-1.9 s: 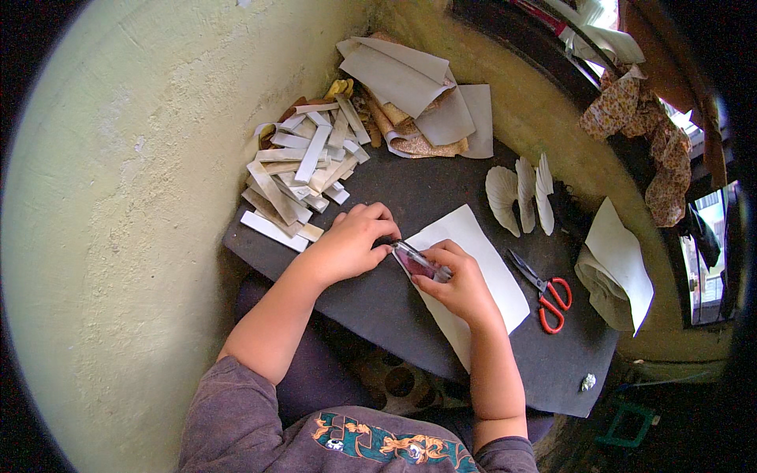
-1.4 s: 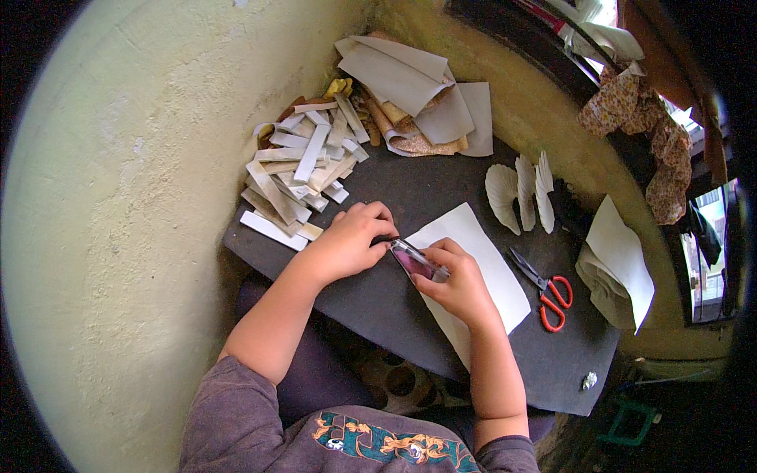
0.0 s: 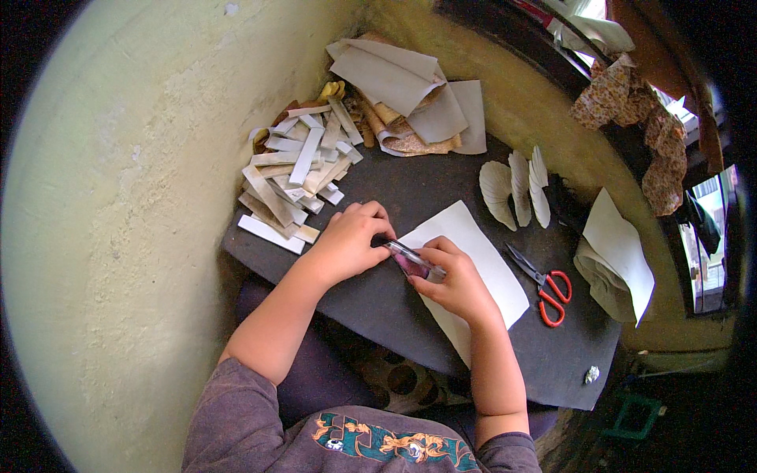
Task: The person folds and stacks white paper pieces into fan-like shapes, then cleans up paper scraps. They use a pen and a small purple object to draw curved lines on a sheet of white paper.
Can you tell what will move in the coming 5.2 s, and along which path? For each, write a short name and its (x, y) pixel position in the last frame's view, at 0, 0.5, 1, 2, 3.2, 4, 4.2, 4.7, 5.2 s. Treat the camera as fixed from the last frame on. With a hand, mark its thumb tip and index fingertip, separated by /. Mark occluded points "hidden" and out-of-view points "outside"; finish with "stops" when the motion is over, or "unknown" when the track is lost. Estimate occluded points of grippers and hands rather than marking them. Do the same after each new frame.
clear and black pen: (413, 257) (412, 257) (411, 259) (470, 232) (450, 219) (436, 232) (431, 235) (427, 241) (422, 237)
left hand: (384, 253)/(387, 240) (386, 253)/(387, 240) (386, 268)/(385, 247) (407, 301)/(405, 268) (412, 288)/(409, 279) (411, 312)/(406, 277) stops
right hand: (415, 282)/(417, 256) (417, 276)/(415, 257) (415, 272)/(428, 256) (455, 228)/(441, 226) (409, 234)/(414, 230) (398, 247)/(405, 241) (397, 251)/(405, 243) stops

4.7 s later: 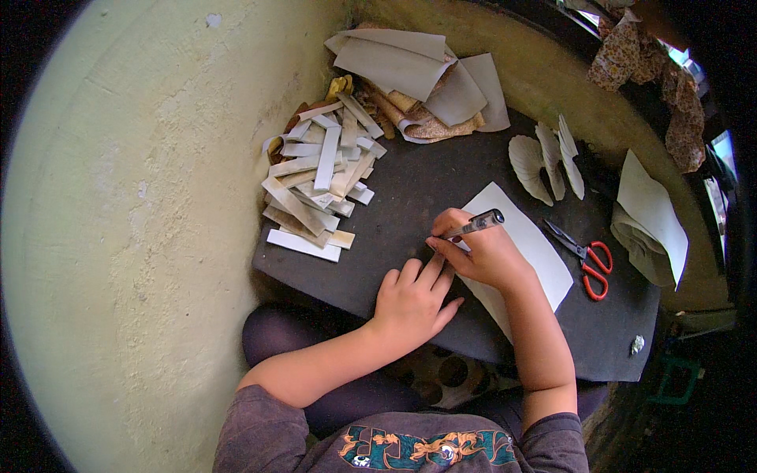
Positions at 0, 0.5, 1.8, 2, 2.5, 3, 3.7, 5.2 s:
clear and black pen: (466, 229) (460, 226) (463, 223) (466, 224) (465, 222) (465, 219) (467, 215) (473, 216)
right hand: (437, 245)/(443, 236) (437, 249)/(443, 240) (438, 245)/(443, 238) (436, 245)/(443, 237) (434, 244)/(442, 236) (436, 240)/(441, 231) (438, 235)/(445, 228) (449, 236)/(457, 230)

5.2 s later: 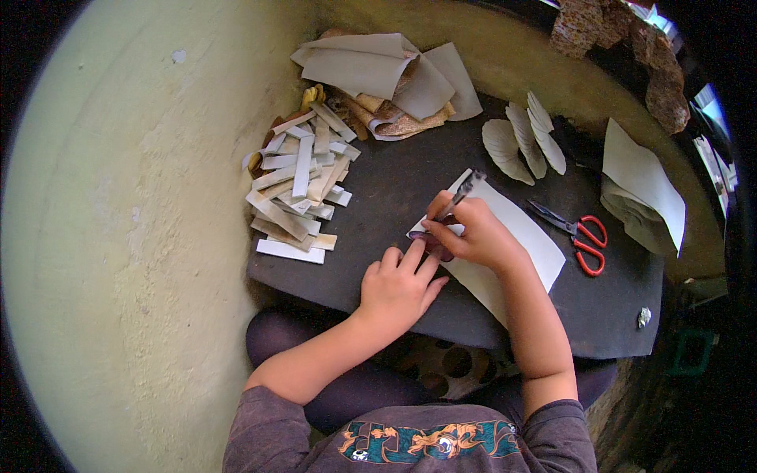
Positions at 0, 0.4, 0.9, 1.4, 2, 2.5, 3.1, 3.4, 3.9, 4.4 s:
clear and black pen: (451, 205) (453, 204) (459, 200) (463, 203) (476, 222) (473, 212) (471, 215) (469, 221) stops
left hand: (439, 282)/(434, 254) (440, 283)/(434, 253) (438, 265)/(434, 245) stops
right hand: (430, 227)/(437, 221) (433, 227)/(441, 220) (441, 227)/(450, 222) (451, 233)/(459, 228) (455, 242)/(463, 237) (455, 240)/(463, 233) (453, 245)/(461, 238) (447, 250)/(459, 242) stops

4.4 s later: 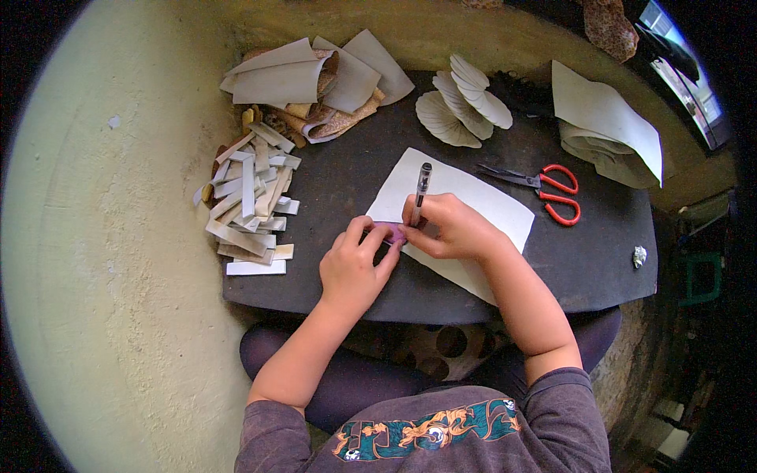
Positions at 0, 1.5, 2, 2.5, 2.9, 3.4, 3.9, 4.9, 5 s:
clear and black pen: (419, 201) (421, 217) (423, 218) (422, 219) (423, 219) (427, 199) (430, 199) (426, 226) (426, 226)
left hand: (396, 246)/(389, 233) (385, 245)/(387, 230) (375, 245)/(387, 230) unknown

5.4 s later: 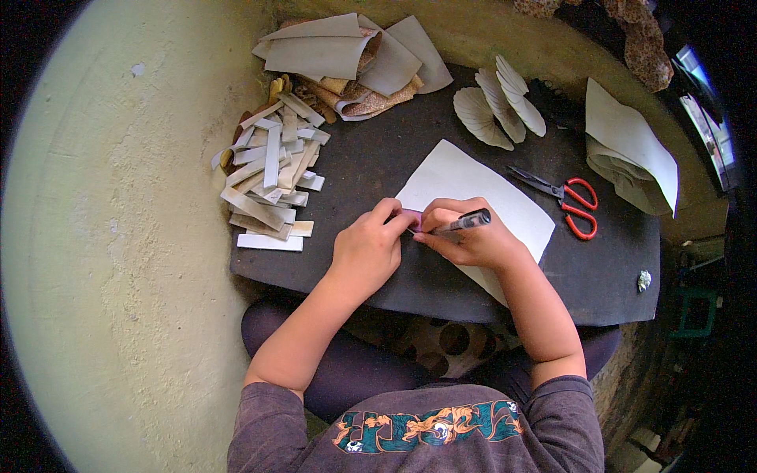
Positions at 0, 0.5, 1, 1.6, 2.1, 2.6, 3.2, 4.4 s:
clear and black pen: (455, 225) (458, 226) (456, 223) (457, 222) (456, 231) (459, 232) (466, 253) (469, 271)
right hand: (421, 240)/(430, 228) (422, 240)/(431, 229) (422, 240)/(430, 229) (422, 237)/(432, 228) (421, 239)/(431, 230) (419, 240)/(427, 229) (432, 250)/(430, 240) (430, 251)/(425, 242)

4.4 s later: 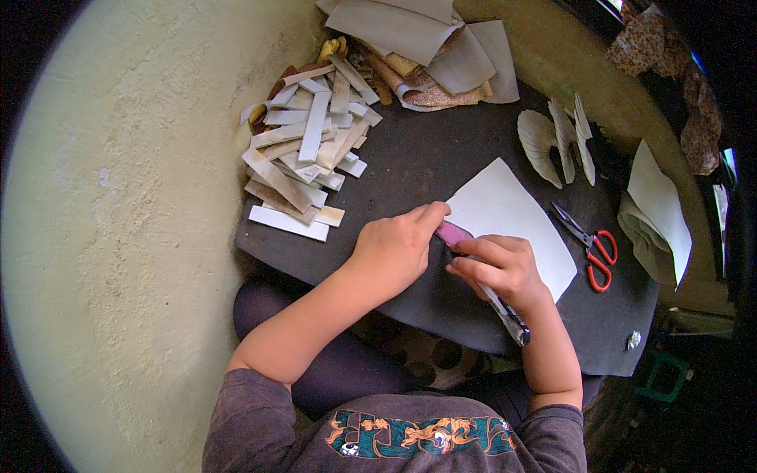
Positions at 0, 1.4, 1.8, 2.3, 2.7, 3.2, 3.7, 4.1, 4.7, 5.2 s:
clear and black pen: (496, 302) (488, 300) (481, 296) (479, 290) (550, 251) (518, 237) (523, 223) (491, 231) stops
small purple oblong object: (453, 235) (452, 233) (449, 231) (445, 229) (453, 235) (446, 234) (480, 201) (464, 215) (463, 209) (457, 211)
right hand: (460, 270)/(460, 261) (463, 267)/(453, 256) (461, 266)/(451, 254) (456, 258)/(450, 251) (498, 222)/(515, 216) (488, 216)/(490, 201) (493, 205)/(497, 184) (471, 220)/(469, 203) (471, 216)/(472, 200) (470, 227)/(470, 205)

